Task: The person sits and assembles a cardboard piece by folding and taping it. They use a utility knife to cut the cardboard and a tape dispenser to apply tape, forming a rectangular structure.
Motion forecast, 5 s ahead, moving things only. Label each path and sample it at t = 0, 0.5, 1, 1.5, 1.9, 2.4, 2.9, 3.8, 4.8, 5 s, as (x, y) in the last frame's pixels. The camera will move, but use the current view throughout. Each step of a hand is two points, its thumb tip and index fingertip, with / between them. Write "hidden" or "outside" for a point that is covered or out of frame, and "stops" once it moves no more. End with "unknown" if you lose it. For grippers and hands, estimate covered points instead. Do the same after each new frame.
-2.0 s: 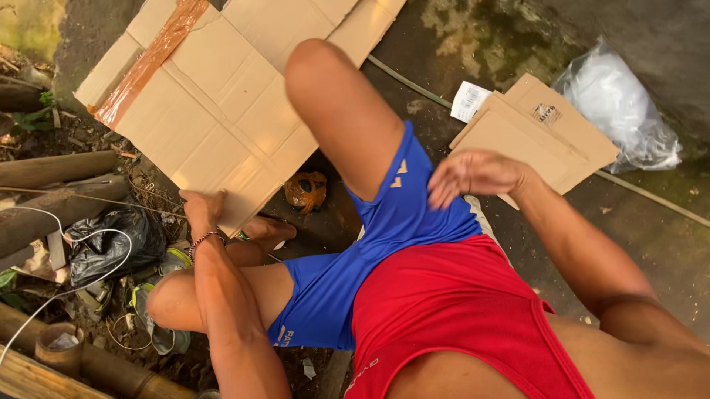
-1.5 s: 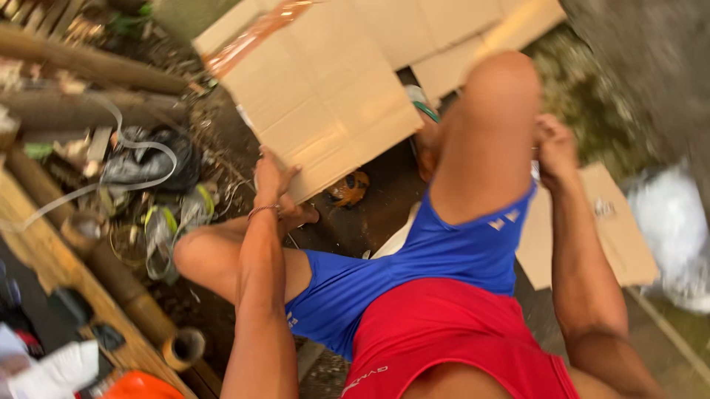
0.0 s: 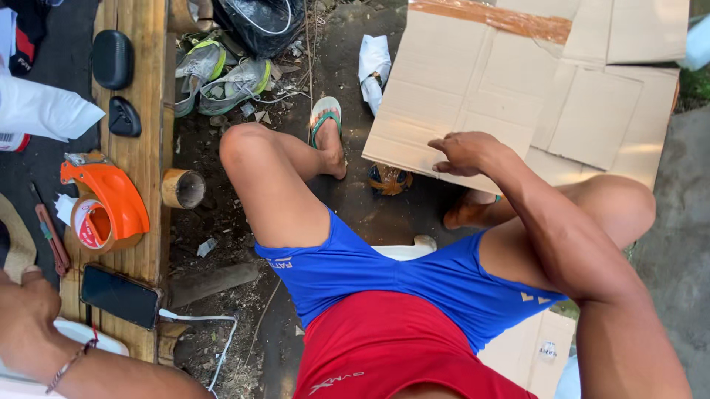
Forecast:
cardboard sheet with brown tape strip: (464, 89) (451, 94) (414, 102) stops
left hand: (28, 269)/(10, 285) outside (79, 235)/outside (121, 242)/(21, 253) (96, 247)/outside (285, 191)/(244, 166) (312, 191)/(281, 165) (323, 191)/(300, 167) (315, 192)/(298, 171) (321, 196)/(303, 176)
right hand: (435, 169)/(432, 142) (448, 150)/(444, 120) (456, 150)/(454, 122) (462, 142)/(461, 114) (464, 140)/(463, 115) (468, 139)/(468, 115) (470, 142)/(472, 120) (465, 139)/(472, 118) (460, 142)/(462, 124) (464, 121)/(474, 106)

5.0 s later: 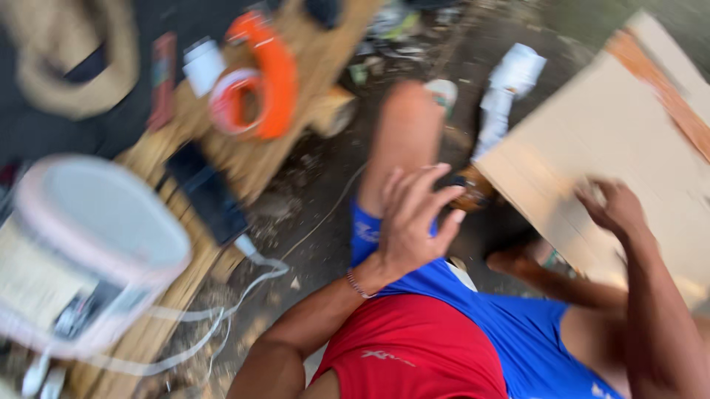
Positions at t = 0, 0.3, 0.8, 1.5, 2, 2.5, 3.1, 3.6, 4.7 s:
cardboard sheet with brown tape strip: (608, 155) (618, 174) (587, 175) (554, 156) (554, 156) (554, 156) (550, 190) (548, 202) (506, 212)
pink utility knife: (163, 80) (163, 80) (163, 80) (139, 75) (125, 72) (325, 110) (491, 142) (486, 154) (543, 143)
left hand: (459, 213)/(457, 187) (496, 181)/(492, 153) (496, 169)/(475, 145) (215, 62)/(152, 28) (119, 97)/(96, 108) (120, 120)/(112, 104) (492, 168)/(472, 159) (483, 166)/(469, 164) (541, 152)/(542, 140)
right hand: (571, 190)/(585, 179) (570, 168)/(606, 153) (545, 169)/(587, 158) (537, 159)/(578, 147) (547, 165)/(589, 153) (539, 172)/(587, 153) (582, 243)/(605, 257) (577, 191)/(644, 187) (576, 134)/(638, 141)

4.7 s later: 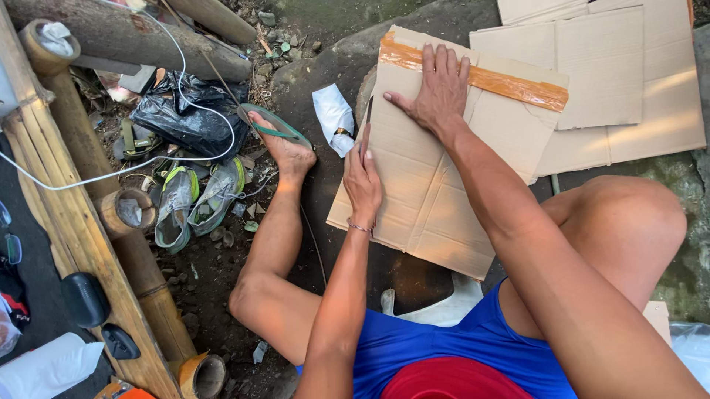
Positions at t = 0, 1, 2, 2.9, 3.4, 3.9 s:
cardboard sheet with brown tape strip: (449, 153) (445, 152) (428, 163) (441, 160) (442, 151) (447, 137)
pink utility knife: (365, 139) (360, 162) (387, 79) (389, 81) (359, 147) (324, 237)
left hand: (368, 148)/(363, 136) (359, 175)/(353, 170) (382, 88)/(372, 90) (384, 89)/(386, 76) (354, 160)/(356, 149) (320, 249)/(322, 236)
right hand: (382, 99)/(430, 43) (380, 137)/(424, 66) (380, 166)/(409, 79) (388, 163)/(417, 76) (382, 158)/(415, 69) (381, 152)/(412, 69)

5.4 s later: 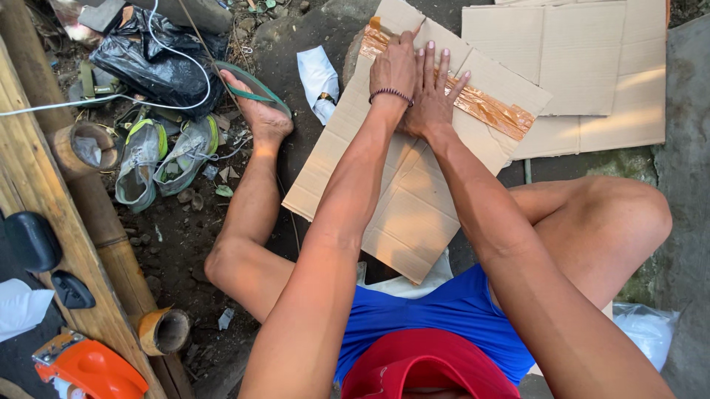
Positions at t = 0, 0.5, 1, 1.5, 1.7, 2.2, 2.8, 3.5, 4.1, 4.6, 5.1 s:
cardboard sheet with brown tape strip: (413, 135) (411, 132) (409, 124) (406, 119) (398, 109) (399, 114) (395, 119) (395, 110) (395, 109) (392, 118) (392, 121)
pink utility knife: (410, 38) (352, 131) (300, 240) (313, 204) (306, 188) (355, 90) (413, 20) (306, 210) (328, 153) (429, 24) (392, 85)
left hand: (413, 44)/(410, 32) (347, 142)/(348, 129) (300, 242)/(301, 236) (313, 206)/(321, 201) (308, 193)/(316, 188) (354, 113)/(350, 93) (415, 33)/(409, 24) (300, 226)/(302, 214) (330, 180)/(326, 149) (430, 44)/(424, 27) (385, 99)/(386, 90)
right hand: (391, 119)/(423, 49) (375, 114)/(421, 37) (381, 108)/(420, 33) (367, 99)/(406, 15) (358, 91)/(401, 4) (381, 119)/(426, 37) (391, 129)/(422, 39) (381, 121)/(417, 30) (390, 114)/(430, 43) (407, 123)/(431, 50) (393, 113)/(435, 44)

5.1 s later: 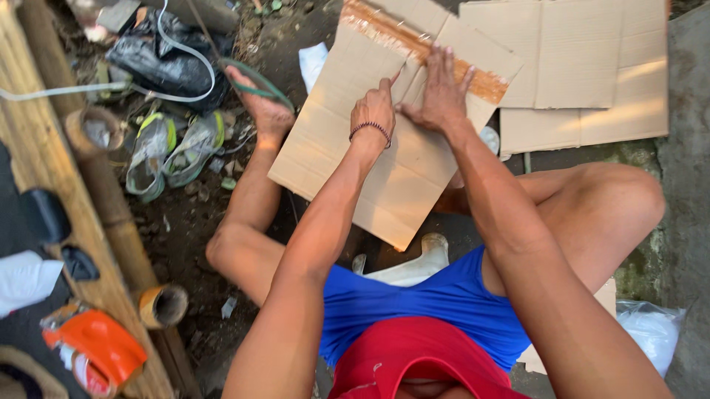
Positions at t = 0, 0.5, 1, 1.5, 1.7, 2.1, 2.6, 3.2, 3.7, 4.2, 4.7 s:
cardboard sheet with brown tape strip: (392, 116) (392, 107) (387, 102) (364, 104) (371, 100) (368, 102) (366, 102) (366, 110) (364, 100) (356, 91) (361, 82)
pink utility knife: (392, 81) (329, 186) (301, 202) (302, 179) (294, 176) (378, 94) (436, 35) (360, 152) (311, 222) (314, 175) (308, 160)
left hand: (384, 94)/(386, 85) (321, 204)/(324, 192) (302, 214)/(301, 207) (305, 186)/(308, 175) (298, 180)/(294, 172) (373, 115)/(373, 99) (440, 61)/(430, 43) (349, 170)/(351, 163) (309, 233)/(309, 231) (318, 179)/(330, 175) (320, 176)/(315, 161)
right hand: (393, 108)/(433, 40) (392, 103)/(426, 42) (391, 99)/(422, 36) (420, 84)/(497, 35) (403, 113)/(453, 44) (398, 137)/(452, 59) (403, 142)/(450, 65) (392, 135)/(446, 57) (393, 132)/(444, 51) (381, 107)/(444, 28) (399, 119)/(466, 48)

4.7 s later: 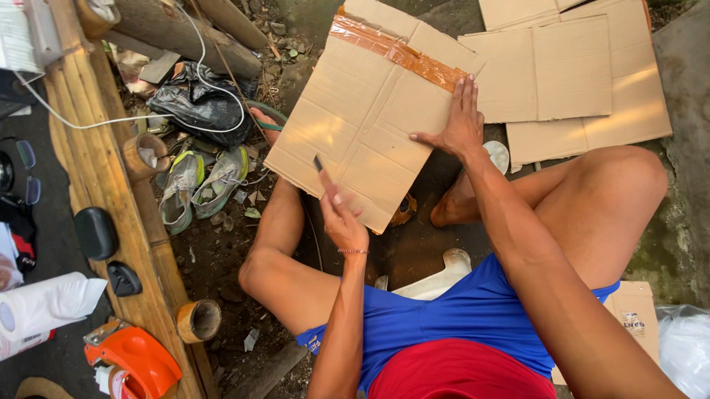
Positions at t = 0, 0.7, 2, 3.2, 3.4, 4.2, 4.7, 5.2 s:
cardboard sheet with brown tape strip: (372, 111) (369, 114) (365, 115) (365, 110) (366, 105) (365, 109) (377, 98) (375, 72)
pink utility knife: (327, 182) (439, 61) (334, 208) (450, 73) (430, 94) (318, 233) (243, 294) (85, 368)
left hand: (340, 195)/(334, 183) (437, 73)/(431, 71) (337, 216)/(346, 214) (453, 83)/(444, 79) (424, 106)/(421, 102) (322, 246)/(317, 239) (267, 300)/(235, 291) (135, 358)/(69, 382)
right hand: (408, 140)/(464, 75) (408, 154)/(457, 87) (399, 145)/(450, 75) (418, 138)/(458, 82) (419, 140)/(449, 90) (409, 126)/(446, 80) (376, 150)/(383, 156) (400, 95)/(405, 103)

